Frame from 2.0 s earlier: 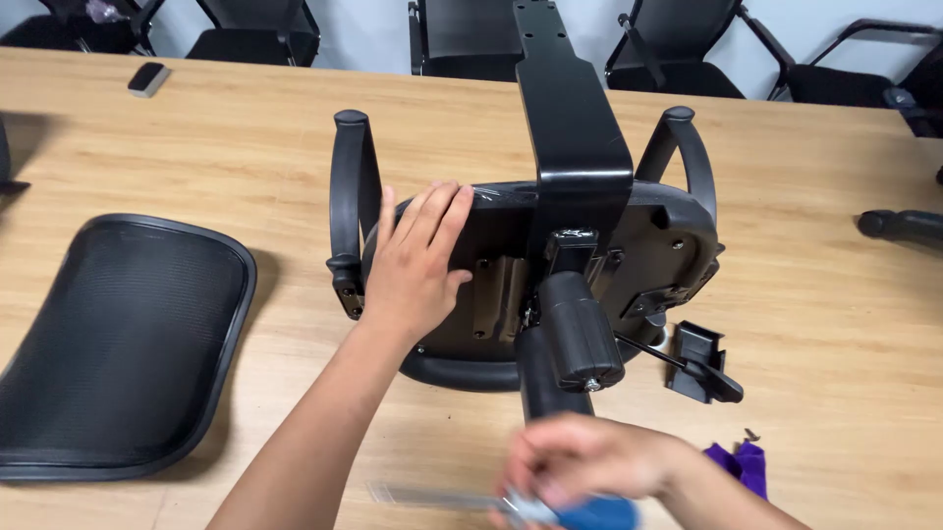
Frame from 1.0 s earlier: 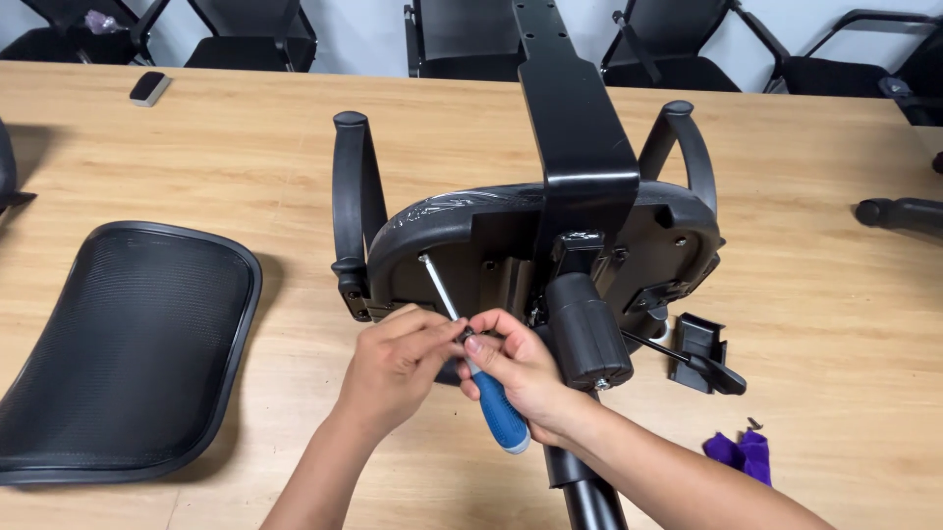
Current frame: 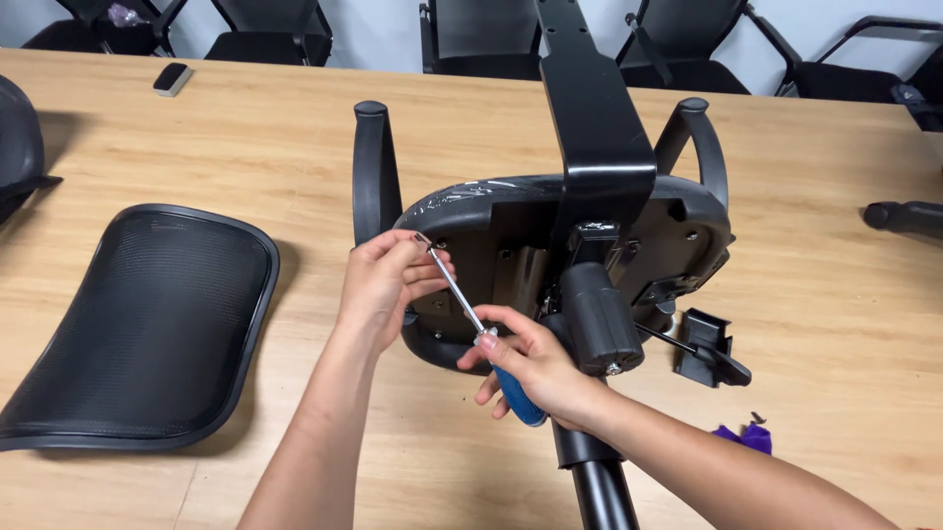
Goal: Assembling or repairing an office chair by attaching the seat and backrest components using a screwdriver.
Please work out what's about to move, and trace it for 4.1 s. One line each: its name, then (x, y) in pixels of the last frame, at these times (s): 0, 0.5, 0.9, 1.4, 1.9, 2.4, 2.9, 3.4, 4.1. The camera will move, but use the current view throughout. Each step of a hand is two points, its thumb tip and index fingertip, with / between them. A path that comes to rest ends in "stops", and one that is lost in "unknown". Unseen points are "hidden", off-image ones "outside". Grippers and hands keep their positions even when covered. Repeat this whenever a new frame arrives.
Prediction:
blue and grey screwdriver: (488, 337) (497, 358) (501, 371) (513, 378) (504, 374) (504, 373) (507, 369) (502, 369) (492, 365)
small dark screw: (421, 240) (444, 256) (463, 265) (497, 269) stops
left hand: (417, 239)/(425, 242) (441, 256)/(459, 261) (464, 264)/(477, 272) (496, 272)/(505, 279) (491, 274)/(506, 278) (501, 281)/(506, 284) (502, 297)/(513, 300) (508, 290)/(502, 297) (498, 287)/(499, 297)
right hand: (482, 336)/(470, 314) (486, 382)/(484, 358) (508, 384)/(484, 393) (527, 410)/(496, 392) (515, 400)/(483, 384) (496, 431)/(492, 408) (520, 421)/(492, 396) (500, 423)/(492, 399) (493, 427)/(494, 408)

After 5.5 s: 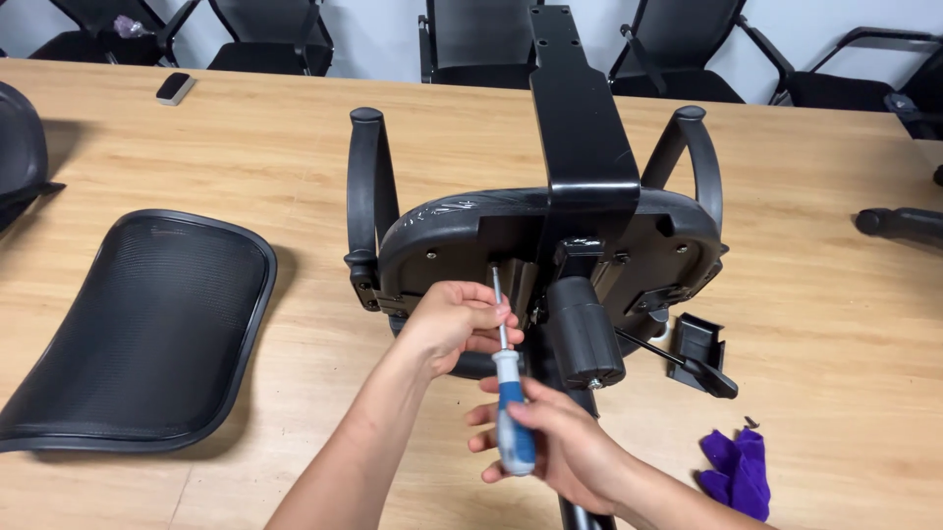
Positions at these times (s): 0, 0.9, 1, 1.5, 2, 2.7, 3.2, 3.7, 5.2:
blue and grey screwdriver: (507, 364) (487, 365) (487, 364) (502, 358) (502, 360) (494, 362) (494, 359) (496, 360) (503, 367)
right hand: (505, 410)/(480, 388) (483, 431)/(498, 409) (483, 429)/(496, 407) (487, 421)/(484, 394) (497, 413)/(486, 403) (479, 424)/(472, 406) (493, 405)/(480, 402) (507, 395)/(471, 393) (493, 425)/(489, 413)

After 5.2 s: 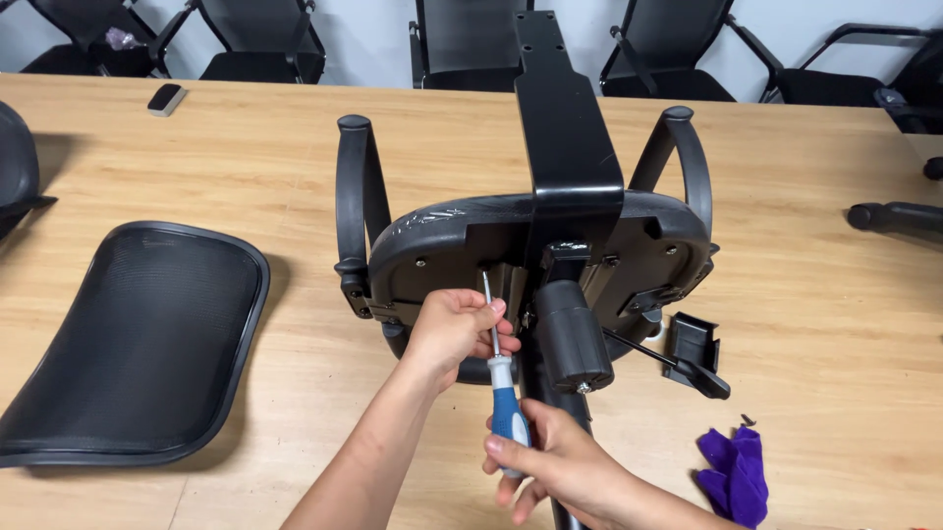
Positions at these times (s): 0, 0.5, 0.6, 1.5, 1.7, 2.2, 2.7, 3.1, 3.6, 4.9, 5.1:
blue and grey screwdriver: (500, 370) (500, 368) (502, 369) (655, 370) (654, 359) (655, 351) (646, 358) (647, 350) stops
left hand: (501, 301)/(501, 312) (496, 303)/(497, 311) (498, 303)/(499, 311) (574, 345)/(584, 333) (555, 317)/(588, 316) (513, 300)/(590, 312) (572, 339)/(596, 341) (563, 347)/(587, 334) (630, 351)/(650, 345) (632, 334)/(667, 338) (632, 336)/(655, 340)
right hand: (490, 428)/(486, 416) (479, 425)/(484, 422) (465, 425)/(486, 426) (642, 412)/(636, 396) (640, 396)/(635, 378) (678, 369)/(658, 367) (663, 382)/(657, 381) (681, 369)/(658, 368) (677, 373)/(670, 366) (658, 384)/(657, 368) (650, 383)/(652, 362)

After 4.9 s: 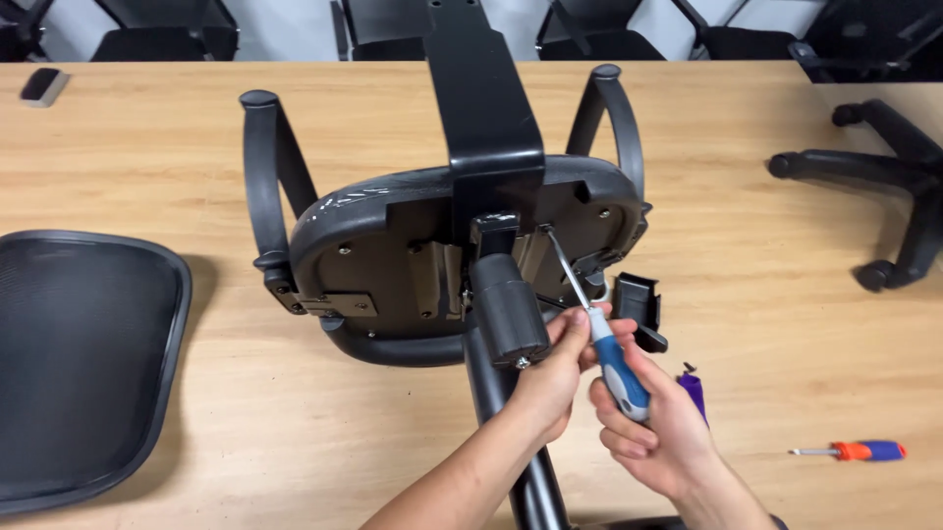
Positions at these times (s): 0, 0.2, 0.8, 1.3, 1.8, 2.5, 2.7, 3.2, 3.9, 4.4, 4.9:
blue and grey screwdriver: (598, 324) (595, 324) (583, 392) (560, 356) (554, 356) (549, 360) (548, 361) (539, 366) stops
left hand: (577, 310)/(611, 311) (577, 312)/(601, 313) (521, 383)/(529, 367) (528, 349)/(543, 333) (546, 334)/(555, 327) (546, 337)/(540, 332) (548, 337)/(546, 334) (543, 344)/(539, 336) (545, 360)/(551, 346) (534, 346)/(536, 342) (539, 339)/(537, 337)
right hand: (605, 357)/(604, 341) (598, 358)/(599, 336) (602, 416)/(593, 420) (563, 377)/(565, 378) (556, 379)/(557, 371) (546, 407)/(563, 382) (547, 396)/(538, 385) (537, 400)/(549, 381) (546, 399)/(529, 390) (540, 408)/(531, 400) (527, 424)/(546, 403)

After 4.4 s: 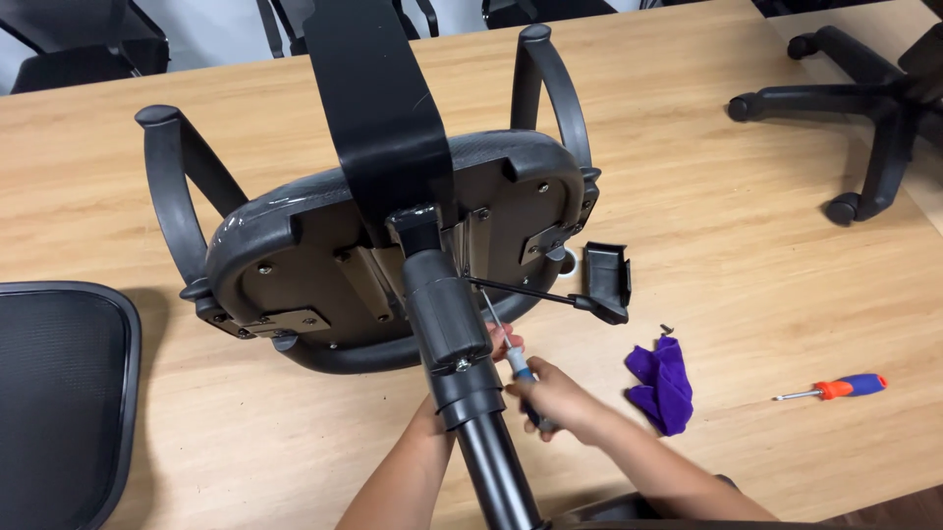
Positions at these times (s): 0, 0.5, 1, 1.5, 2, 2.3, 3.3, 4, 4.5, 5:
blue and grey screwdriver: (516, 358) (517, 356) (516, 351) (520, 349) (523, 348) (517, 351) (521, 344) (422, 399) (426, 408) (429, 404)
left hand: (502, 332)/(505, 327) (507, 324)/(507, 322) (506, 316)/(511, 318) (506, 320)/(517, 322) (500, 324)/(510, 316) (501, 325)/(505, 319) (506, 322)/(518, 315) (410, 360)/(424, 374) (415, 376)/(426, 380) (423, 365)/(425, 379)
right hand: (519, 392)/(510, 385) (508, 410)/(526, 386) (514, 400)/(531, 372) (515, 395)/(527, 369) (528, 373)/(516, 369) (513, 398)/(527, 365) (522, 394)/(512, 369) (490, 438)/(485, 425) (431, 462)/(441, 451) (434, 455)/(446, 434)

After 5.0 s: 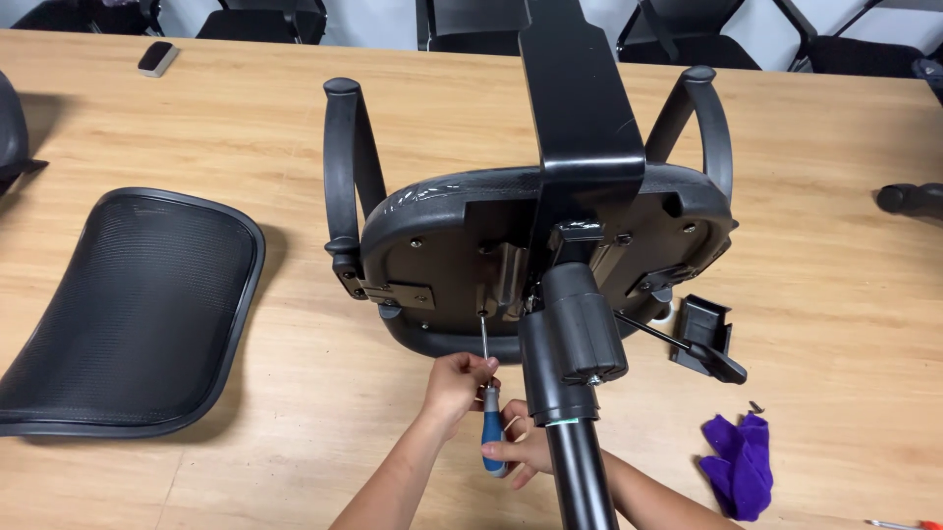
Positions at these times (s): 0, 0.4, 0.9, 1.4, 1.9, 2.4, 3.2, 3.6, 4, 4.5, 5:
blue and grey screwdriver: (491, 397) (485, 398) (488, 400) (486, 403) (484, 393) (483, 391) (488, 393) (478, 389) (485, 391) (453, 371) (450, 347)
left hand: (494, 359)/(492, 373) (496, 367)/(494, 381) (506, 404)/(485, 397) (514, 385)/(489, 390) (483, 389)/(500, 401) (493, 381)/(498, 397) (502, 384)/(507, 407) (487, 389)/(472, 403) (500, 390)/(505, 404) (475, 373)/(473, 384) (480, 346)/(477, 364)
right hand: (486, 447)/(498, 431) (479, 447)/(486, 429) (480, 451)/(484, 437) (486, 455)/(489, 438) (539, 423)/(525, 413) (574, 344)/(525, 360) (572, 344)/(524, 370) (565, 346)/(525, 363) (566, 348)/(536, 371) (619, 331)/(606, 325) (684, 288)/(683, 277)

